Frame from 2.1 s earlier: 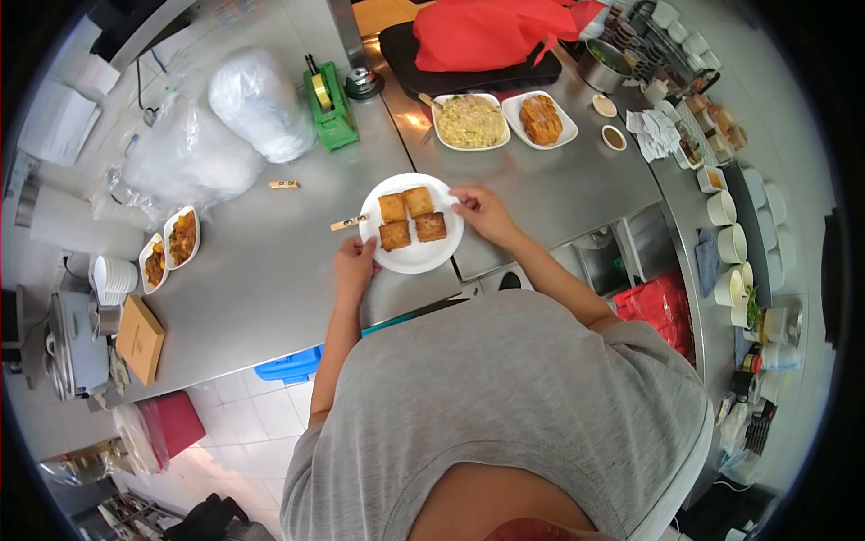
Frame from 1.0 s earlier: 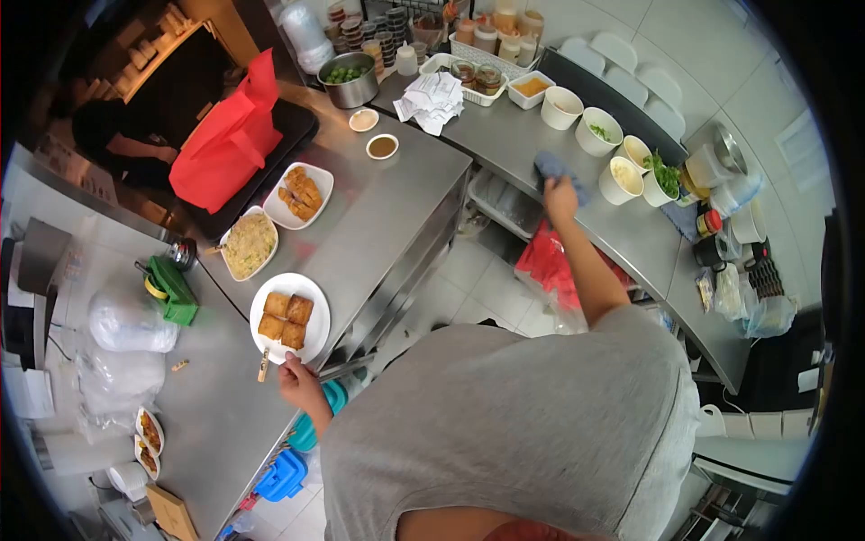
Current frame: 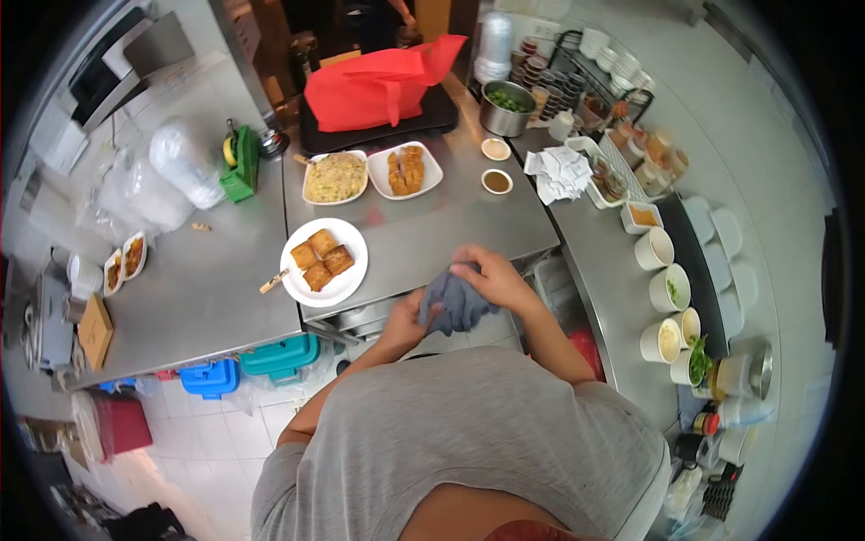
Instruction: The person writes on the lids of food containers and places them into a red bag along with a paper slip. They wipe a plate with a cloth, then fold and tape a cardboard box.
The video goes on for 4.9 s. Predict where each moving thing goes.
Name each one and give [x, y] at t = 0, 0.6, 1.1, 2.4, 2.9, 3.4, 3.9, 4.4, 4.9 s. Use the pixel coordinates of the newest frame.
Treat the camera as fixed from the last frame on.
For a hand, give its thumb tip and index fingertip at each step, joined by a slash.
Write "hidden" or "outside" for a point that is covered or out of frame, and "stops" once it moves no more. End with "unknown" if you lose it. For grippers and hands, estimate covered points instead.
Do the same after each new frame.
round white plate of fried squares: [324, 262] [324, 262] [324, 262] [319, 263] [320, 263] [324, 261] [333, 259] [343, 256] [348, 254]
blue-grey cloth: [456, 300] [404, 315] [391, 309] [403, 274] [401, 273] [391, 284] [373, 300] [389, 299] [368, 321]
wooden clothespin with writing: [273, 281] [273, 281] [273, 281] [266, 272] [267, 269] [278, 289] [306, 311] [333, 310] [352, 308]
left hand: [442, 308]/[438, 301] [394, 303]/[398, 305] [379, 308]/[385, 308] [285, 280]/[282, 287] [287, 279]/[285, 285] [301, 289]/[305, 295] [327, 296]/[338, 301] [309, 282]/[315, 292] [322, 286]/[329, 292]
right hand: [455, 275]/[461, 268] [412, 290]/[413, 288] [392, 307]/[389, 291] [355, 239]/[350, 242] [351, 238]/[346, 240] [377, 262]/[370, 261] [373, 270]/[367, 268] [382, 277]/[372, 276] [377, 288]/[372, 284]

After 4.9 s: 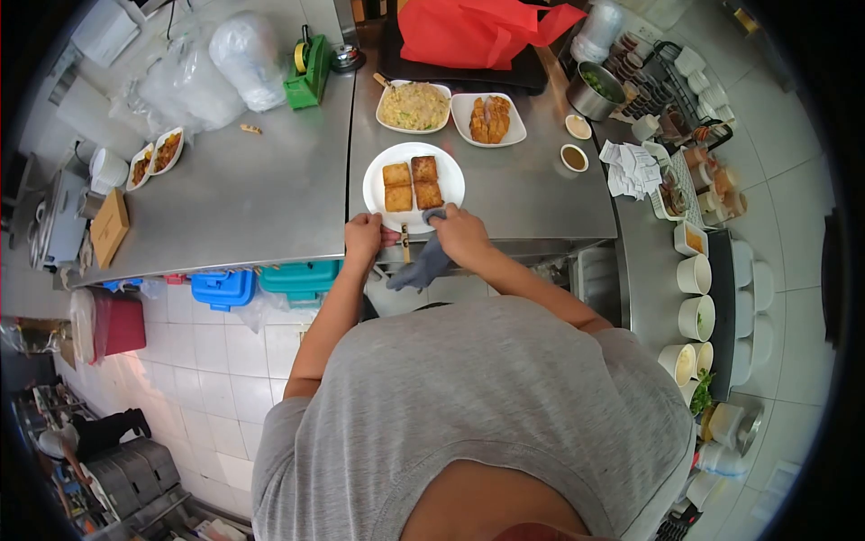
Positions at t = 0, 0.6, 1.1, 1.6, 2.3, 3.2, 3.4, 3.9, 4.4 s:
round white plate of fried squares: [414, 187] [413, 187] [413, 188] [413, 187] [429, 186] [441, 189] [442, 190] [445, 194] [466, 199]
blue-grey cloth: [424, 261] [508, 216] [494, 231] [481, 217] [506, 234] [509, 218] [513, 233] [491, 214] [500, 264]
wooden clothespin with writing: [406, 243] [403, 242] [402, 242] [405, 242] [480, 219] [492, 178] [492, 177] [501, 187] [503, 163]
left hand: [379, 213]/[385, 221] [377, 212]/[382, 220] [376, 212]/[381, 221] [376, 213]/[381, 221] [402, 218]/[405, 228] [428, 228]/[431, 238] [413, 218]/[413, 229] [403, 208]/[404, 216] [432, 228]/[432, 240]
right hand: [440, 228]/[435, 223] [530, 155]/[526, 144] [479, 221]/[485, 213] [448, 226]/[440, 219] [541, 214]/[536, 204] [510, 175]/[505, 183] [518, 167]/[521, 175] [481, 222]/[482, 216] [505, 228]/[510, 217]

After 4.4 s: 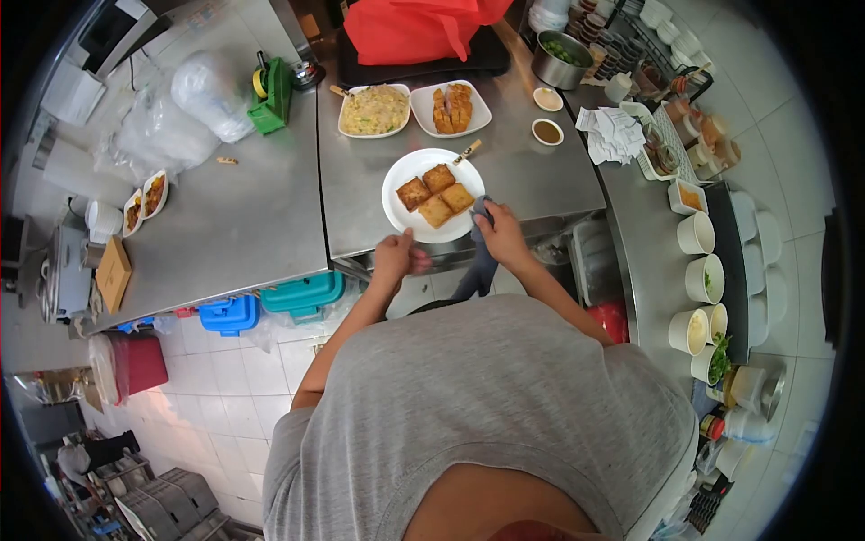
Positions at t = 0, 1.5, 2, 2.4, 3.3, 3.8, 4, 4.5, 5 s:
round white plate of fried squares: [434, 195] [441, 192] [441, 191] [437, 194] [411, 199] [396, 190] [402, 185] stops
blue-grey cloth: [481, 254] [483, 266] [435, 268] [460, 256] [477, 242] [506, 223] [503, 201] [462, 222] [450, 219]
wooden clothespin with writing: [468, 151] [435, 141] stops
left hand: [406, 229]/[408, 241] [408, 221]/[393, 224] [406, 219]/[393, 218] [434, 254]/[422, 246] [377, 216]/[359, 214] [364, 223]/[380, 233] [385, 222]/[404, 230] [392, 219]/[410, 225] [444, 243]/[447, 240]
right hand: [480, 217]/[484, 205] [475, 232]/[476, 227] [424, 237]/[425, 233] [470, 232]/[459, 225] [473, 225]/[471, 225] [534, 169]/[528, 175] [507, 159]/[505, 164] [419, 225]/[414, 217] [463, 179]/[457, 173]

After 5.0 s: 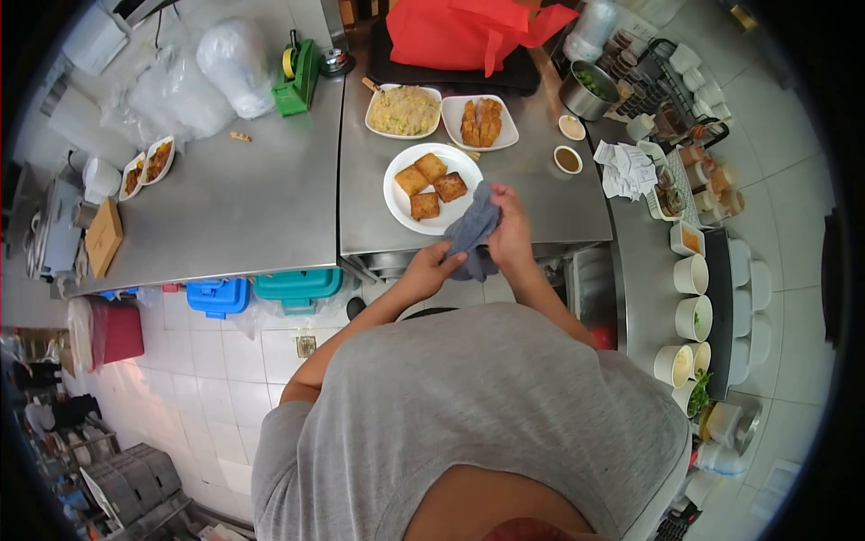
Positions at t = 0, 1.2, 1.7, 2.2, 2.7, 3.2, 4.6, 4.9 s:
round white plate of fried squares: [432, 188] [431, 189] [429, 188] [397, 184] [314, 165] [303, 159] stops
blue-grey cloth: [473, 233] [314, 220] [314, 220] [294, 244] [239, 260] [181, 217] [229, 222] [234, 222]
brown cardboard box: [103, 238] [103, 238] [103, 238] [103, 238] [103, 238] [103, 238] [95, 243] [108, 261]
wooden clothespin with writing: [470, 154] [495, 178] [485, 186] [455, 184] [340, 191] [326, 192] stops
left hand: [463, 256]/[465, 253] [379, 170]/[376, 175] [359, 152]/[355, 164] [282, 248]/[275, 245] [205, 245]/[214, 255] [147, 198]/[163, 200] [114, 238]/[107, 237] [118, 297]/[115, 285]
right hand: [492, 196]/[486, 189] [505, 180]/[509, 188] [501, 192]/[502, 207] [430, 212]/[431, 213] [320, 213]/[322, 208] [244, 238]/[244, 224] [159, 238]/[165, 223] [131, 235]/[141, 220]

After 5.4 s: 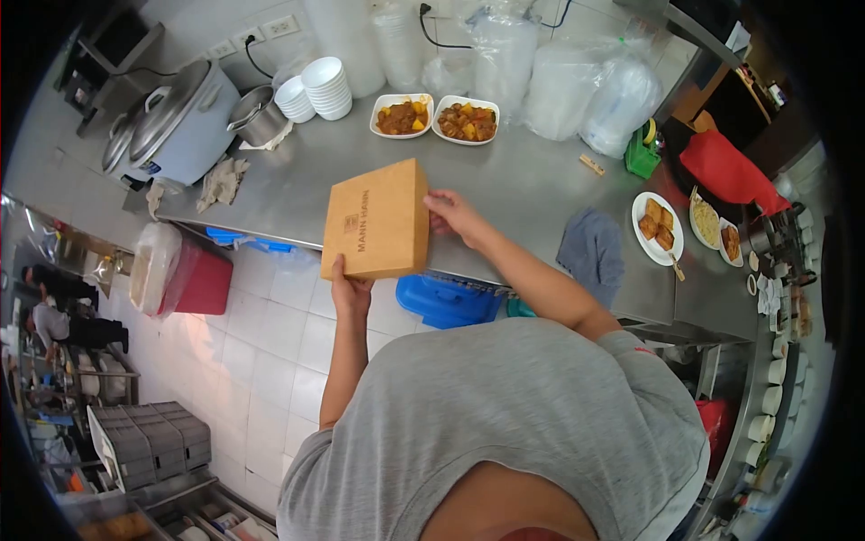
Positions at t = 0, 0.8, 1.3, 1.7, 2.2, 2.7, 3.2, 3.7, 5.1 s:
brown cardboard box: [374, 220] [416, 239] [422, 246] [441, 231] [557, 210] [550, 241] [570, 242] [582, 237] [576, 244]
left hand: [338, 257]/[348, 249] [371, 241]/[378, 240] [404, 284]/[403, 282] [420, 273]/[423, 269] [500, 237]/[455, 212] [501, 181]/[502, 184] [557, 202]/[545, 204] [573, 205]/[564, 211] [584, 213]/[563, 214]
right hand: [425, 203]/[434, 190] [479, 222]/[471, 205] [479, 245]/[481, 238] [501, 240]/[507, 232] [550, 214]/[573, 193] [543, 215]/[547, 220] [579, 192]/[572, 198] [646, 138]/[641, 144] [559, 227]/[561, 240]

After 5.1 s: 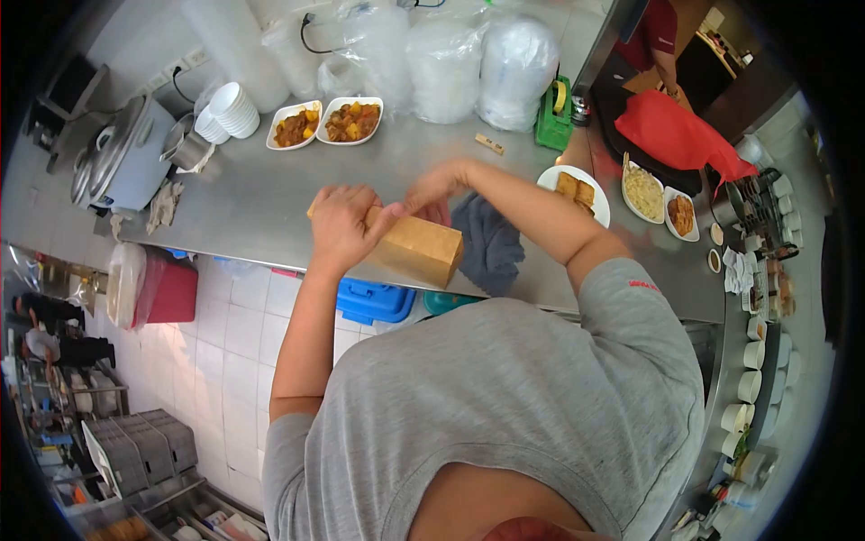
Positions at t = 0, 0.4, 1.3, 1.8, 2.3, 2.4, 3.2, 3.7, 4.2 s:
blue-grey cloth: [488, 243] [488, 243] [404, 209] [163, 267] [217, 219] stops
brown cardboard box: [395, 241] [385, 250] [651, 208] [546, 228] [383, 238] [398, 234] [395, 213] [431, 214] [431, 214]
left hand: [394, 208]/[374, 212] [396, 225]/[382, 222] [396, 217]/[392, 194] [166, 265]/[158, 273] [370, 251]/[364, 189] [386, 244]/[382, 199] [335, 201]/[362, 197] [362, 232]/[334, 247] [337, 176]/[329, 159]
right hand: [396, 222]/[413, 233] [437, 232]/[419, 220] [661, 273]/[687, 267] [560, 256]/[586, 236] [394, 266]/[411, 231] [410, 268]/[428, 237] [516, 255]/[469, 288] [643, 73]/[628, 73] unknown

